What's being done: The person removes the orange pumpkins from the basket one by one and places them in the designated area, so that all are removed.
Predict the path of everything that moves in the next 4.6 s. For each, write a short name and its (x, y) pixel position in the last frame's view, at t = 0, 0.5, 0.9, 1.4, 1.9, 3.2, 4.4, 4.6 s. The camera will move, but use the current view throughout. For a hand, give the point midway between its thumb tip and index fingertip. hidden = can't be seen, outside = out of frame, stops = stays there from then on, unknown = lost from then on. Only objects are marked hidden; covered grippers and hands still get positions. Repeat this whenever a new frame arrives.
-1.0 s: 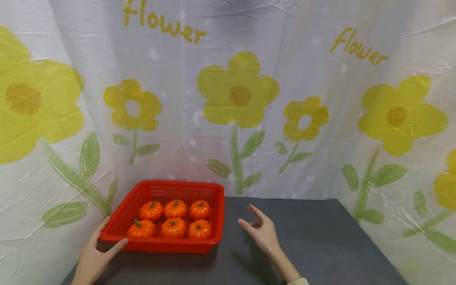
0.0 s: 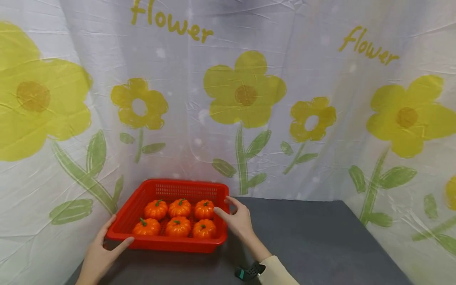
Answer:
small orange pumpkin: (204, 209) (204, 209) (204, 209) (204, 209) (202, 208) (199, 202) (217, 198) (225, 200)
right hand: (216, 201) (209, 193) (202, 186) (201, 189) (198, 203) (196, 204) (216, 197) (223, 198)

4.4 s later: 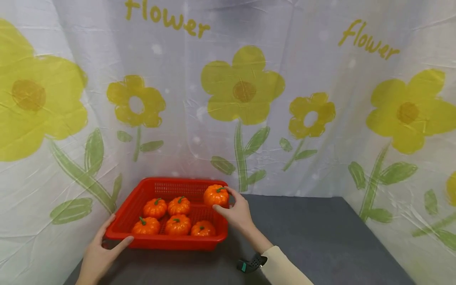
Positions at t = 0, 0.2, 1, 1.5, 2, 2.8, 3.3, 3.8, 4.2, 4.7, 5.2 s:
small orange pumpkin: (216, 196) (224, 198) (279, 206) (307, 211) (321, 213) (330, 216) stops
right hand: (215, 195) (222, 196) (277, 205) (306, 210) (320, 214) (329, 216) (330, 216) (332, 213) (321, 202) (296, 196) (274, 196)

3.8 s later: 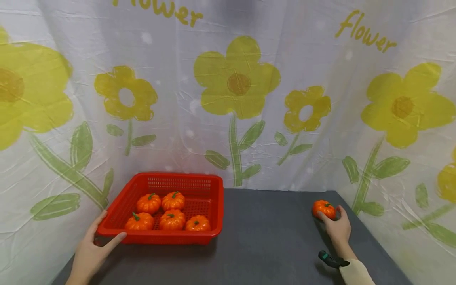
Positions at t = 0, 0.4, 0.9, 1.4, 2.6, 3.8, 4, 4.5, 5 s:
right hand: (325, 207) (315, 197) (291, 191) (268, 191) (218, 188) (182, 175) (180, 176) (178, 180) (175, 189)

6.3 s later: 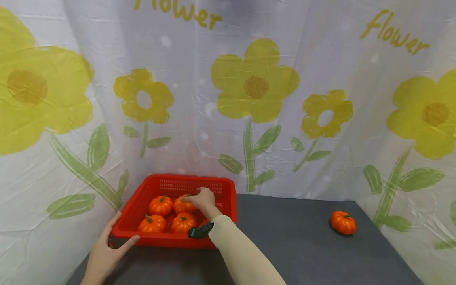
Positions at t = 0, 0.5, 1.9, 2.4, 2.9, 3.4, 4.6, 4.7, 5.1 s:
small orange pumpkin: (184, 204) (183, 203) (184, 200) (201, 197) (234, 200) (278, 206) (317, 221) stops
right hand: (185, 194) (182, 201) (183, 196) (198, 194) (233, 197) (277, 202) (316, 220) stops

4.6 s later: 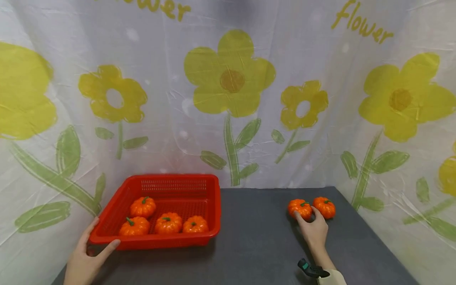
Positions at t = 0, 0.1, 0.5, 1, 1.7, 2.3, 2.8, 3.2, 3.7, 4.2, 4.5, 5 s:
right hand: (299, 208) (300, 209) (302, 210) (302, 208) (301, 209) (303, 200) (276, 190) (250, 186) (220, 176) (191, 173) (176, 175) (155, 185)

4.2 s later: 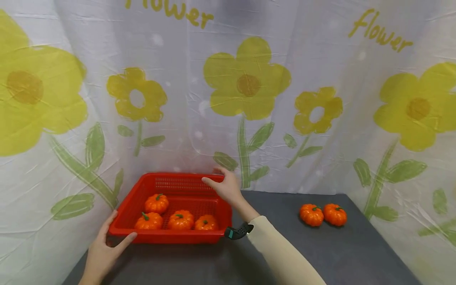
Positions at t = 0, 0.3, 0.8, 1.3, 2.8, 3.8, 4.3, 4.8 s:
small orange pumpkin: (157, 204) (157, 204) (157, 204) (157, 204) (157, 204) (164, 194) (183, 192) (217, 195)
right hand: (204, 173) (190, 174) (169, 182) (164, 188) (158, 203) (164, 193) (183, 190) (218, 195)

